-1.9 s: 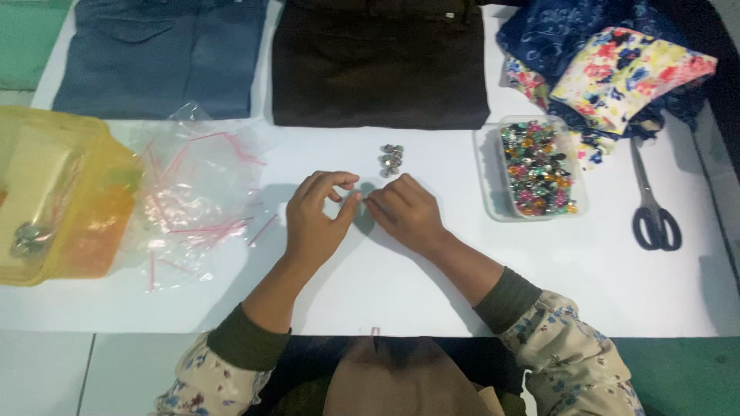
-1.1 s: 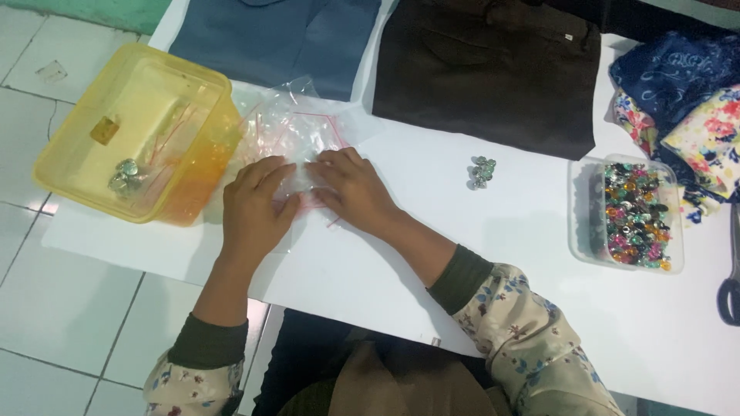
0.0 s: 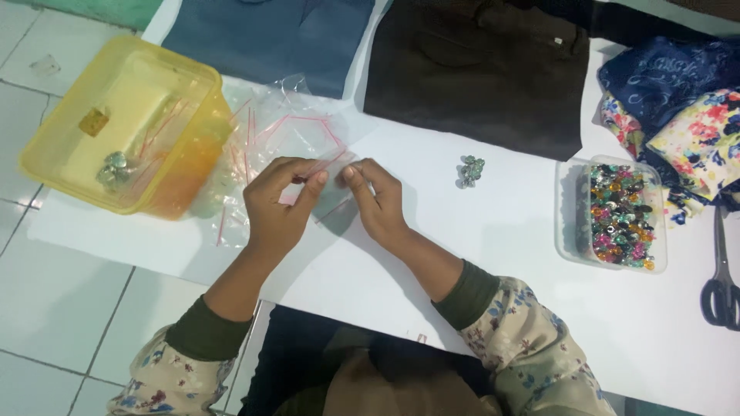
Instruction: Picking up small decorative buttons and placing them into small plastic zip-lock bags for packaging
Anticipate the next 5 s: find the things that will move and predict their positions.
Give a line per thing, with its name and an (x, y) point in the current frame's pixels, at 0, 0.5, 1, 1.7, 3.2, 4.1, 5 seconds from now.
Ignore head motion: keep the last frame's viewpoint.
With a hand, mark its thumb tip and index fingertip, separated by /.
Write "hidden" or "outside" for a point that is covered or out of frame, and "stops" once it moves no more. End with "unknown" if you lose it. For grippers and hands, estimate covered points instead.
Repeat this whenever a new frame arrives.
small clear zip-lock bag: (332, 179) (382, 162) (405, 163) (420, 187) (423, 176) (426, 177) (429, 176)
left hand: (327, 171)/(322, 167) (394, 186)/(427, 127) (443, 168)/(415, 149) (429, 180)/(428, 170) (440, 190)/(444, 156) stops
right hand: (350, 167)/(339, 182) (392, 178)/(384, 193) (440, 171)/(439, 177) (422, 187)/(425, 192) (458, 183)/(466, 180) (467, 168)/(472, 162) (472, 172)/(471, 169)

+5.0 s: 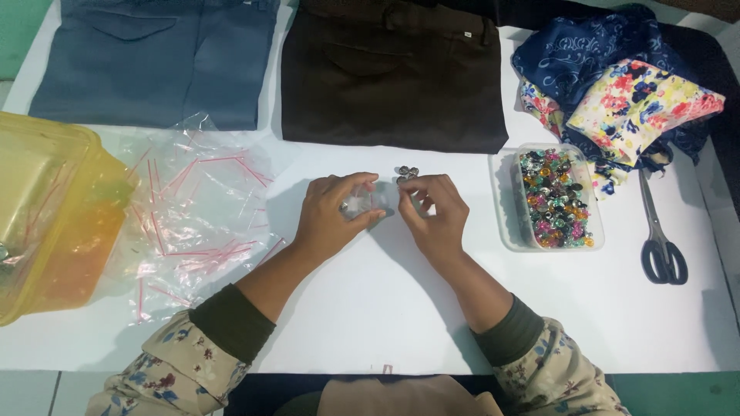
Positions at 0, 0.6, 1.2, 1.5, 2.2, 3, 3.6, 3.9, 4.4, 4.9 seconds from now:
right hand: (403, 190)/(401, 188) (415, 185)/(414, 179) (401, 189)/(405, 188) (392, 191)/(393, 184) (414, 187)/(419, 176) (389, 194)/(387, 183) (403, 186)/(398, 180) (379, 197)/(372, 185) (427, 167)/(421, 153) (402, 173)/(395, 165)

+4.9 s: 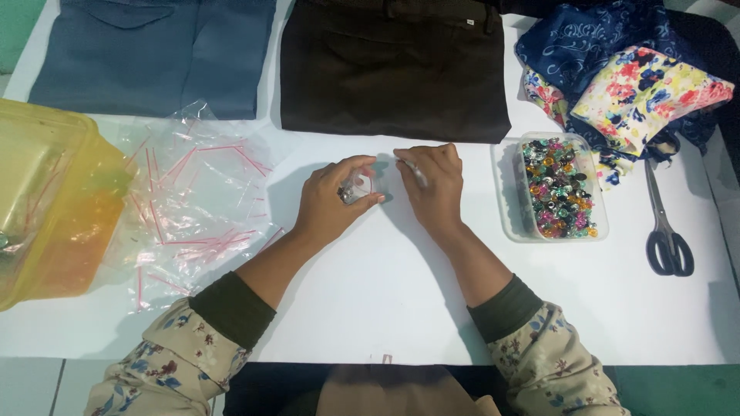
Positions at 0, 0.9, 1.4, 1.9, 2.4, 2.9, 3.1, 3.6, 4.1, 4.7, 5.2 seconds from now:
small clear zip-lock bag: (356, 186) (355, 187) (357, 187) (362, 187) (359, 185) (357, 188) (355, 185) (372, 200) (349, 193) (194, 248) outside
left hand: (380, 197)/(373, 161) (380, 197)/(374, 161) (379, 198)/(375, 161) (380, 200)/(379, 163) (384, 197)/(378, 161) (381, 195)/(374, 152) (376, 193)/(373, 151) (382, 192)/(379, 181) (355, 178)/(353, 175) (204, 248)/(177, 223) outside
right hand: (402, 162)/(396, 154) (413, 167)/(417, 160) (418, 164)/(419, 160) (387, 171)/(386, 161) (402, 165)/(395, 155) (376, 187)/(371, 176) (366, 192)/(367, 189) (388, 184)/(384, 170) (353, 196)/(356, 172) (203, 225)/(200, 205) outside

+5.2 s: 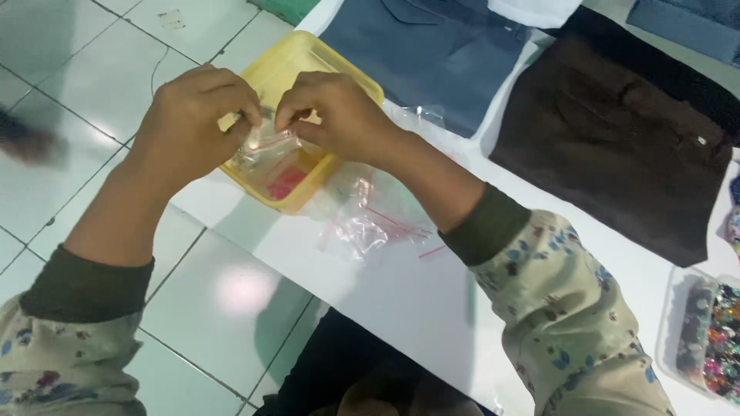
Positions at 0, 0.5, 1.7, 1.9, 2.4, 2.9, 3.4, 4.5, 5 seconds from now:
left hand: (241, 113)/(254, 122) (216, 148)/(218, 150) (577, 266)/(579, 266) (645, 304)/(661, 294) (726, 341)/outside (730, 330)/outside outside outside outside
right hand: (292, 125)/(278, 129) (295, 162)/(286, 150) (595, 287)/(589, 272) (699, 325)/(696, 310) outside outside outside outside outside

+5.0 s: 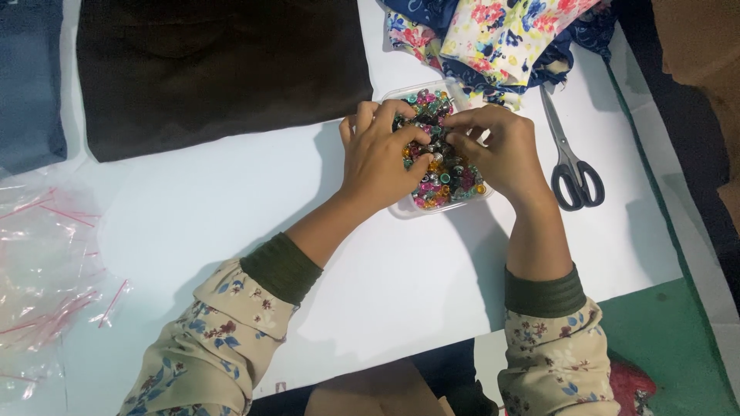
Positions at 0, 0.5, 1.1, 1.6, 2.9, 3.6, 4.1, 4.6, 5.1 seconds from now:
left hand: (425, 158)/(420, 147) (422, 151)/(417, 151) (426, 146)/(421, 146) (418, 143)/(411, 147) (251, 172)/(249, 168) (247, 175)/(245, 163) (241, 176)/(232, 164) (366, 197)/(369, 184) (405, 158)/(411, 160)
right hand: (450, 139)/(443, 122) (451, 138)/(443, 128) (437, 152)/(437, 137) (435, 138)/(438, 125) (276, 180)/(270, 179) (269, 171)/(260, 155) (276, 170)/(263, 160) (416, 156)/(408, 147) (456, 136)/(433, 127)

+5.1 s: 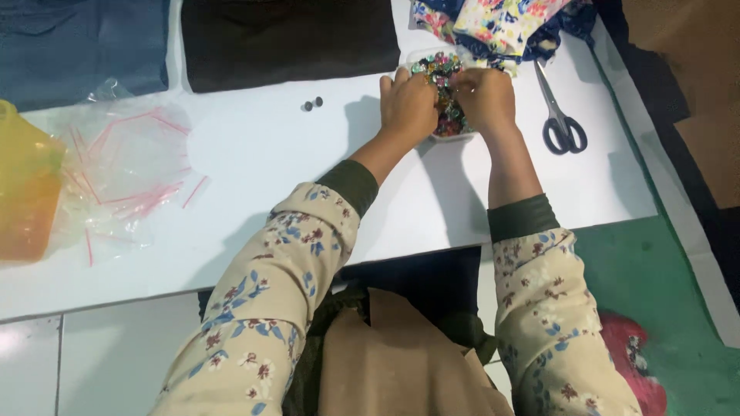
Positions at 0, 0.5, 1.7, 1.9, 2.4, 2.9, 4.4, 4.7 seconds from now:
left hand: (427, 106)/(432, 109) (417, 91)/(413, 88) (436, 89)/(442, 84) (438, 94)/(442, 91) (436, 103)/(438, 100) (429, 91)/(427, 82) (311, 123)/(313, 121) (318, 121)/(314, 111)
right hand: (468, 90)/(450, 83) (443, 92)/(434, 82) (459, 96)/(456, 86) (467, 89)/(463, 78) (454, 93)/(455, 84) (459, 73)/(460, 69) (323, 121)/(323, 112) (334, 129)/(331, 123)

